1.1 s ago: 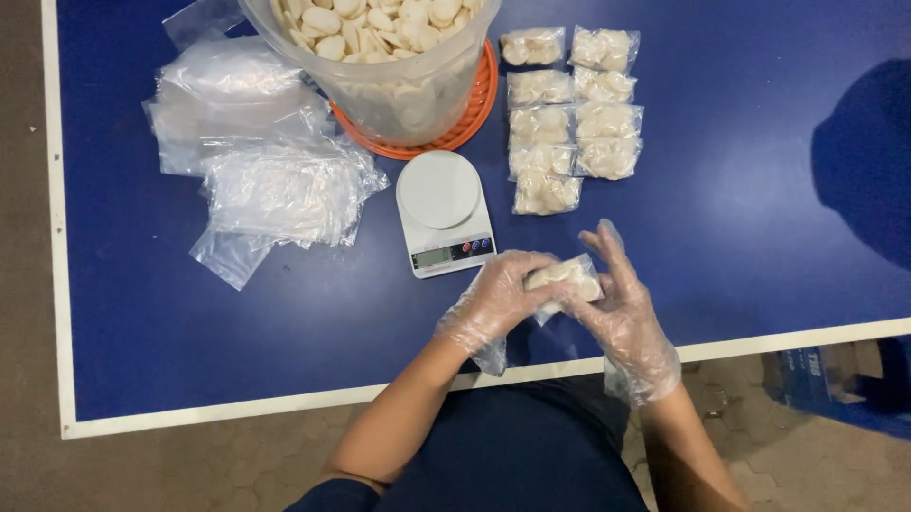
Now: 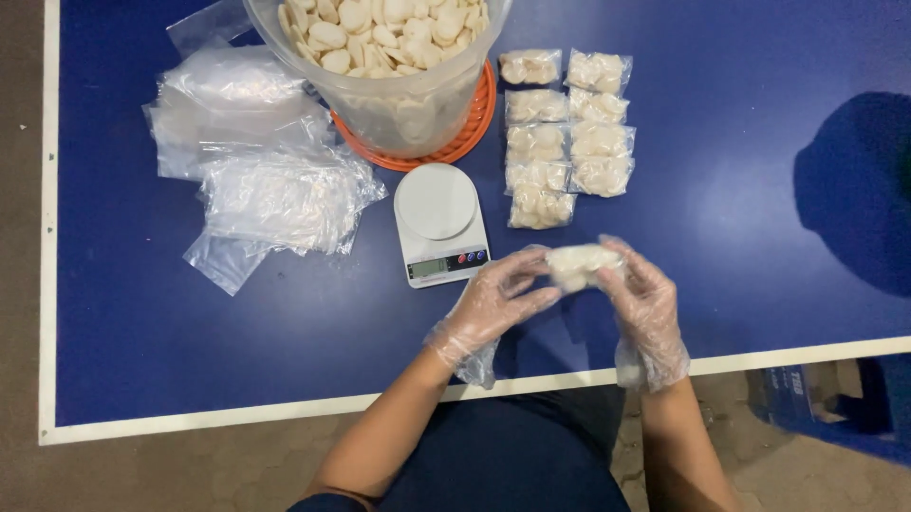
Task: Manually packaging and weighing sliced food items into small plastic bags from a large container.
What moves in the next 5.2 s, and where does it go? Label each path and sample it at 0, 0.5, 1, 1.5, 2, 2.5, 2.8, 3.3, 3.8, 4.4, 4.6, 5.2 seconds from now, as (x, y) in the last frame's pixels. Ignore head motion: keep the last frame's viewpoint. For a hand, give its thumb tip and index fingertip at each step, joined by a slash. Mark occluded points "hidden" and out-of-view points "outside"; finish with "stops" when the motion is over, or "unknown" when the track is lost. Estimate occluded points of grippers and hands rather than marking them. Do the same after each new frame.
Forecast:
small plastic bag of food slices: (581, 265) (608, 208) stops
empty clear plastic bag: (282, 199) (282, 199) (282, 199) (273, 201) (262, 206) (300, 149) (361, 114) (415, 130) (436, 183) (380, 191) (378, 191) (365, 237)
left hand: (567, 299)/(552, 251) (389, 274)/(393, 260) (308, 244)/(298, 239) (302, 223)/(302, 223) (267, 230)/(249, 219) (315, 195)/(310, 195) (321, 159)/(291, 149) (359, 158)/(325, 137) (421, 188)/(430, 131) (390, 174)/(372, 127) (385, 175)/(370, 115) (390, 195)/(387, 180)
right hand: (590, 271)/(602, 243) (615, 208)/(635, 191) (637, 212)/(669, 191) (630, 213)/(640, 196) (631, 217)/(641, 200) (655, 222)/(661, 207) (647, 217)/(652, 206) (605, 223)/(592, 211) (472, 183)/(485, 157) (423, 183)/(464, 92) (419, 181)/(447, 94) (411, 186)/(413, 173)

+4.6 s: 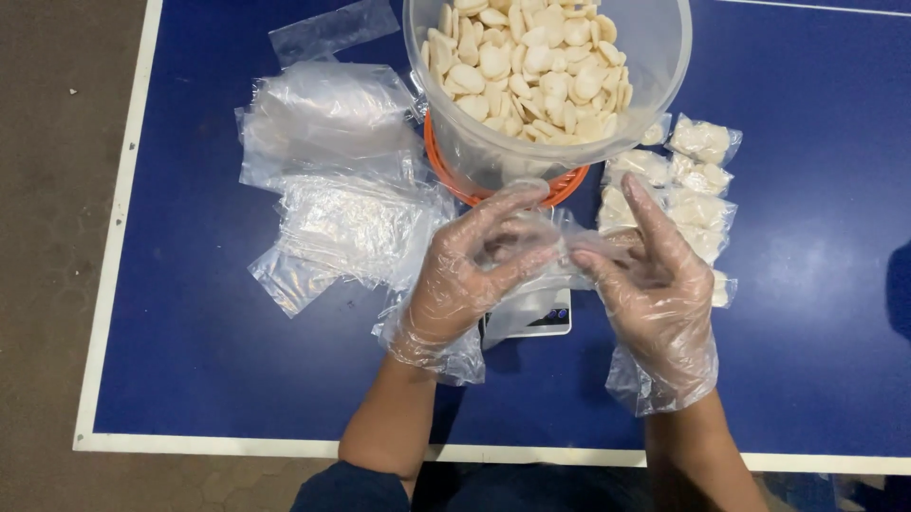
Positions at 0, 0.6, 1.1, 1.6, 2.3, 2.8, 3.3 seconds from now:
empty clear plastic bag: (548, 277) (537, 332) (524, 304) (532, 331) (561, 320) (593, 264) (566, 271)
left hand: (553, 259)/(547, 193) (562, 285)/(560, 268) (532, 239)/(525, 277) (552, 262)/(551, 280) (560, 381)/(606, 256) (583, 291)/(572, 211) (548, 269)/(556, 203)
right hand: (573, 262)/(629, 180) (574, 272)/(581, 260) (550, 264)/(543, 270) (579, 255)/(565, 262) (585, 335)/(589, 312) (656, 274)/(662, 263) (604, 302)/(611, 230)

